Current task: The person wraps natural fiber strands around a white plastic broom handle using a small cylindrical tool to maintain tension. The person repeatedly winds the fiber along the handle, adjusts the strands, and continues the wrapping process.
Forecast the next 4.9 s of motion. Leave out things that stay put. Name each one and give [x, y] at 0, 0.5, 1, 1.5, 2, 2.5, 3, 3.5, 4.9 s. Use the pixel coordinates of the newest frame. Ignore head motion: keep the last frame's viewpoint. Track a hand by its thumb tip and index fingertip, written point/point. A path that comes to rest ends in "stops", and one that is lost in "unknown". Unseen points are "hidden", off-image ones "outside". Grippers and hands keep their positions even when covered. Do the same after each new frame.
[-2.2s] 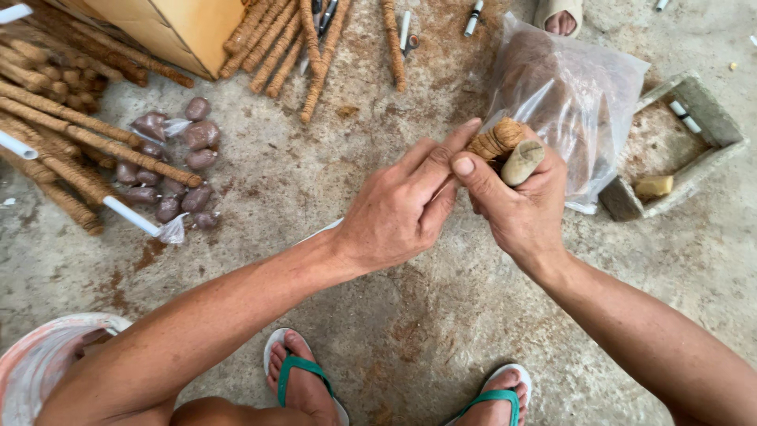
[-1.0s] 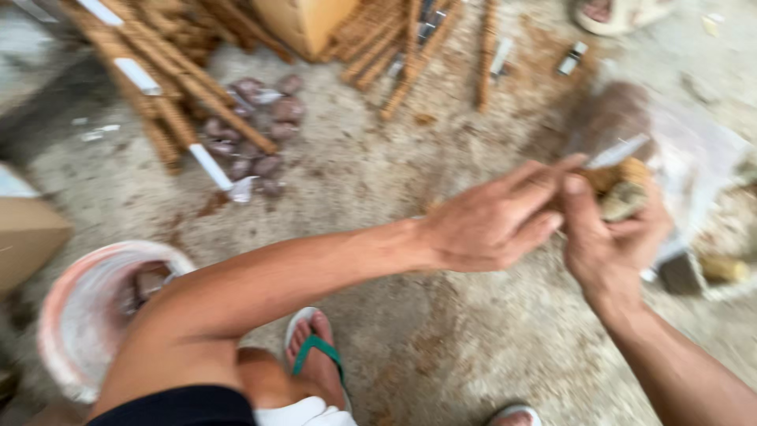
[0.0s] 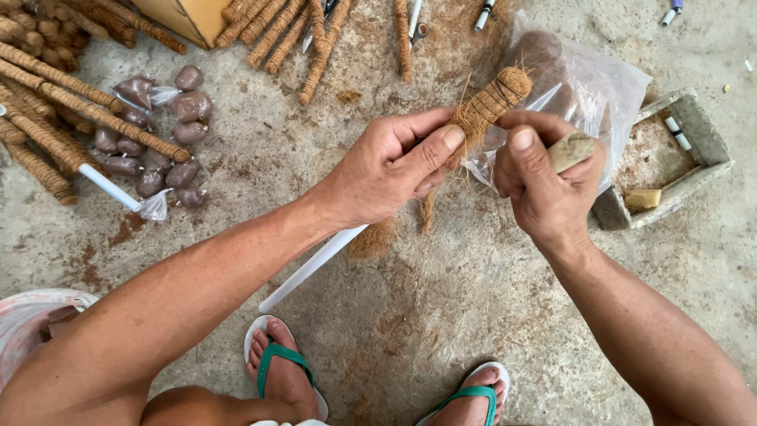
white plastic pole wrapped in coir: [464, 128] [462, 131] [454, 124] [426, 99] [414, 93] [317, 175] [340, 182] [493, 201] [377, 196]
small cylindrical thread spool: [568, 153] [556, 162] [526, 170] [477, 228] [480, 253] [460, 292] [558, 192] [590, 172] [596, 153]
left hand: [457, 143]/[484, 135] [454, 141]/[480, 142] [449, 142]/[457, 160] [430, 106]/[431, 130] [422, 102]/[412, 127] [434, 150]/[416, 156] [469, 247]/[487, 248] [518, 229]/[507, 224] [496, 285]/[504, 264]
right hand: [523, 136]/[503, 126] [496, 146]/[495, 139] [477, 149]/[488, 132] [453, 193]/[482, 213] [467, 220]/[492, 239] [463, 272]/[486, 269] [539, 180]/[553, 202] [555, 164]/[561, 201] [549, 143]/[581, 159]

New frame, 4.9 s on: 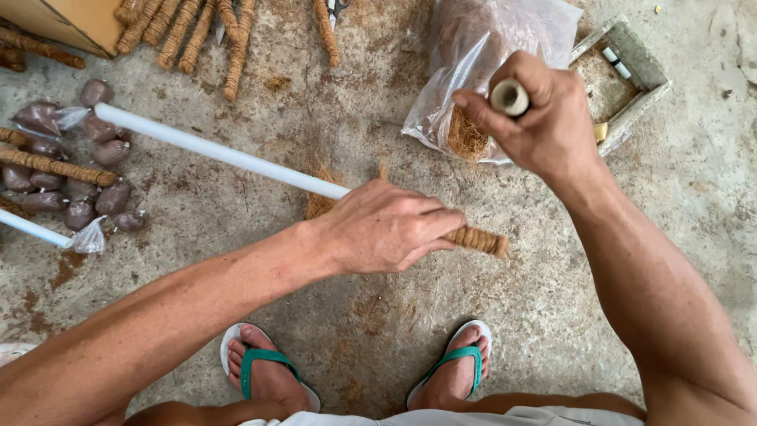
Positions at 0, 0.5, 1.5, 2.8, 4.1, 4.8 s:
white plastic pole wrapped in coir: [307, 183] [362, 109] [263, 206] [357, 85] [398, 111] [266, 170]
small cylindrical thread spool: [510, 98] [481, 112] [409, 247] [411, 210] [473, 132] [411, 217]
left hand: [442, 246]/[446, 224] [399, 126]/[386, 108] [390, 181]/[377, 194] [366, 92]/[356, 93] [398, 121]/[387, 117] [392, 141]/[385, 148]
right hand: [465, 97]/[497, 107] [451, 118]/[463, 136] [385, 205]/[414, 214] [390, 191]/[417, 191] [446, 128]/[445, 156] [399, 198]/[423, 200]

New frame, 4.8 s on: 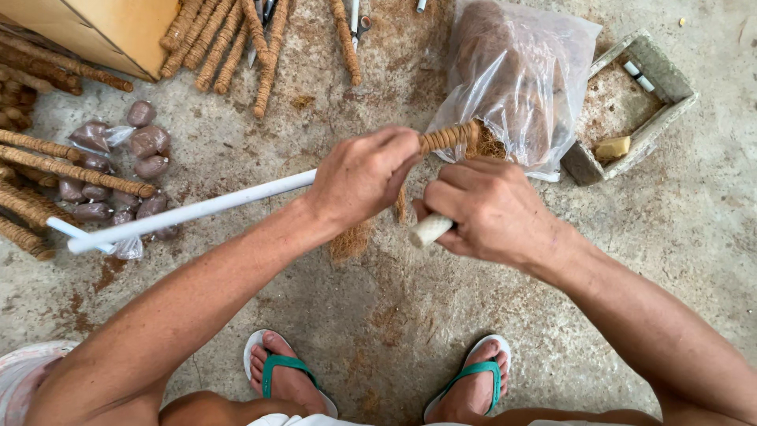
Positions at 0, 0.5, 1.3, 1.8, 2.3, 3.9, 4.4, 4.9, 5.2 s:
white plastic pole wrapped in coir: [296, 181] [335, 204] [419, 143] [402, 164] [526, 157] [508, 213] [453, 204] [407, 197] [383, 193]
small cylindrical thread spool: [432, 228] [492, 139] [493, 125] [479, 137] [619, 129] [524, 154] [446, 140] [373, 127] [331, 119]
loose clump of coir fiber: [349, 241] [349, 241] [349, 241] [349, 241] [349, 241] [513, 245] [532, 242] [491, 229] [458, 219]
left hand: [415, 155]/[408, 161] [457, 231]/[460, 231] [425, 158]/[416, 127] [360, 133]/[378, 132] [334, 235]/[323, 225] [356, 171]/[351, 160] [386, 262]/[378, 253] [372, 181]/[365, 172] [316, 138]/[302, 122]
right hand: [420, 210]/[443, 213] [463, 164]/[477, 177] [451, 124]/[430, 117] [431, 139]/[429, 150] [573, 118]/[560, 129] [499, 161]/[528, 120] unknown

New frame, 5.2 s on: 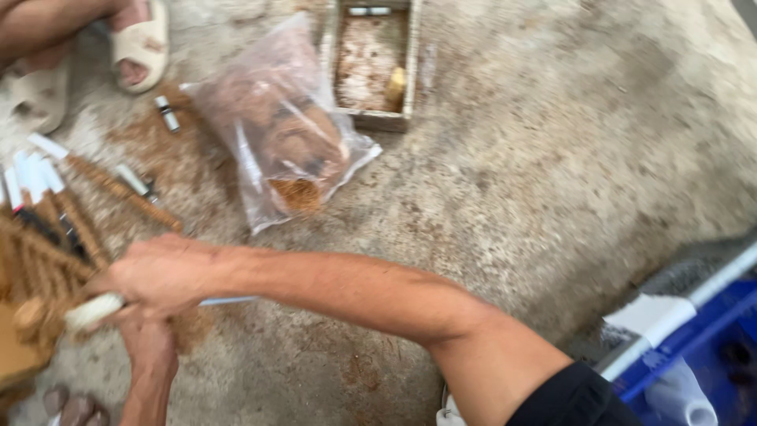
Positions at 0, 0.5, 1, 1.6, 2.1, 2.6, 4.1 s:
white plastic pole wrapped in coir: [213, 301] [130, 288] [71, 349] [69, 330] [98, 318] [82, 337] [104, 282]
small cylindrical thread spool: [95, 311] [106, 251] [66, 309] [56, 283] [86, 263] [69, 288] [67, 218]
loose clump of coir fiber: [189, 325] outside hidden hidden hidden hidden outside
left hand: [160, 292]/[145, 289] [81, 292]/[73, 289] outside [7, 329]/[17, 315] [2, 346]/[7, 338] outside outside
right hand: [115, 328]/[95, 307] [80, 286]/[92, 263] [62, 345]/[54, 327] [43, 323]/[31, 308] [73, 310]/[85, 297] [58, 332]/[93, 314] [60, 261]/[99, 257]

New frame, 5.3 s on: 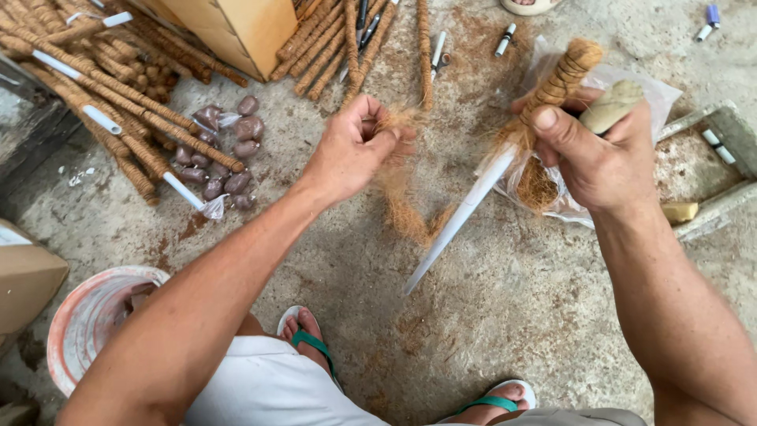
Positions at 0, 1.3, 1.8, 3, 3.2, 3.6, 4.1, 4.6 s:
white plastic pole wrapped in coir: [503, 156] [493, 147] [492, 135] [483, 142] [483, 142] [477, 145] [476, 145] [477, 131]
small cylindrical thread spool: [610, 108] [597, 108] [588, 115] [562, 130] [560, 131] [555, 130] [555, 133] [554, 122]
loose clump of coir fiber: [397, 128] [465, 154] [464, 142] [463, 154] [448, 160] [450, 152] [455, 161] [467, 151]
left hand: [395, 136]/[390, 133] [463, 170]/[452, 157] [465, 157]/[445, 152] [471, 175]/[445, 173] [463, 171]/[443, 136] [460, 164]/[436, 104] [465, 167]/[453, 149] [466, 161]/[461, 128]
right hand: [536, 117]/[525, 117] [532, 112]/[514, 110] [524, 114]/[508, 107] [496, 130]/[489, 120] [493, 129]/[487, 118] [487, 132]/[482, 119] [487, 135]/[480, 125] [489, 115]/[478, 109]

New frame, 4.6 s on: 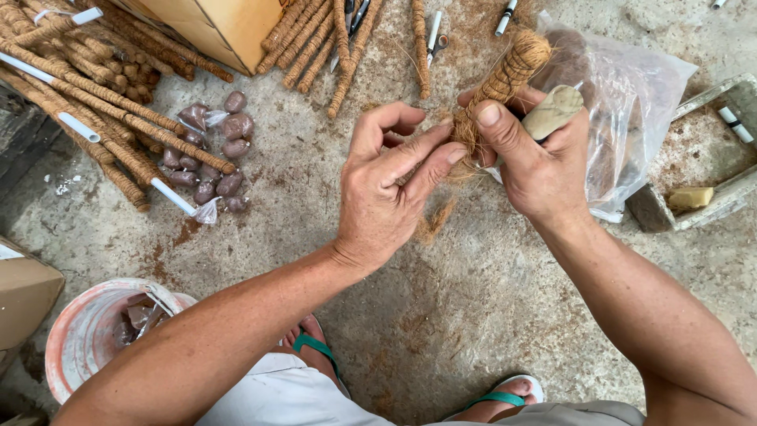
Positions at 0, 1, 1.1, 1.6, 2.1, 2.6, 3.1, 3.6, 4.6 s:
white plastic pole wrapped in coir: [468, 125] [457, 132] [457, 132] [455, 132] [453, 133] [449, 131] [451, 138] [448, 163] [459, 130]
small cylindrical thread spool: [551, 114] [533, 122] [534, 122] [534, 122] [529, 125] [518, 132] [527, 122] [505, 125] [530, 126]
left hand: [458, 159]/[451, 123] [451, 162]/[444, 104] [452, 162]/[447, 103] [440, 155]/[437, 102] [443, 153]/[443, 109] [441, 156]/[444, 121] [447, 145]/[460, 122] [437, 149]/[451, 137] [456, 154]/[446, 128]
right hand: [481, 108]/[469, 100] [468, 118]/[458, 117] [468, 119]/[458, 117] [469, 117]/[458, 113] [465, 121]/[455, 124] [456, 129]/[446, 122] [467, 121]/[454, 117] [457, 125]/[463, 157] [475, 121]/[453, 115]

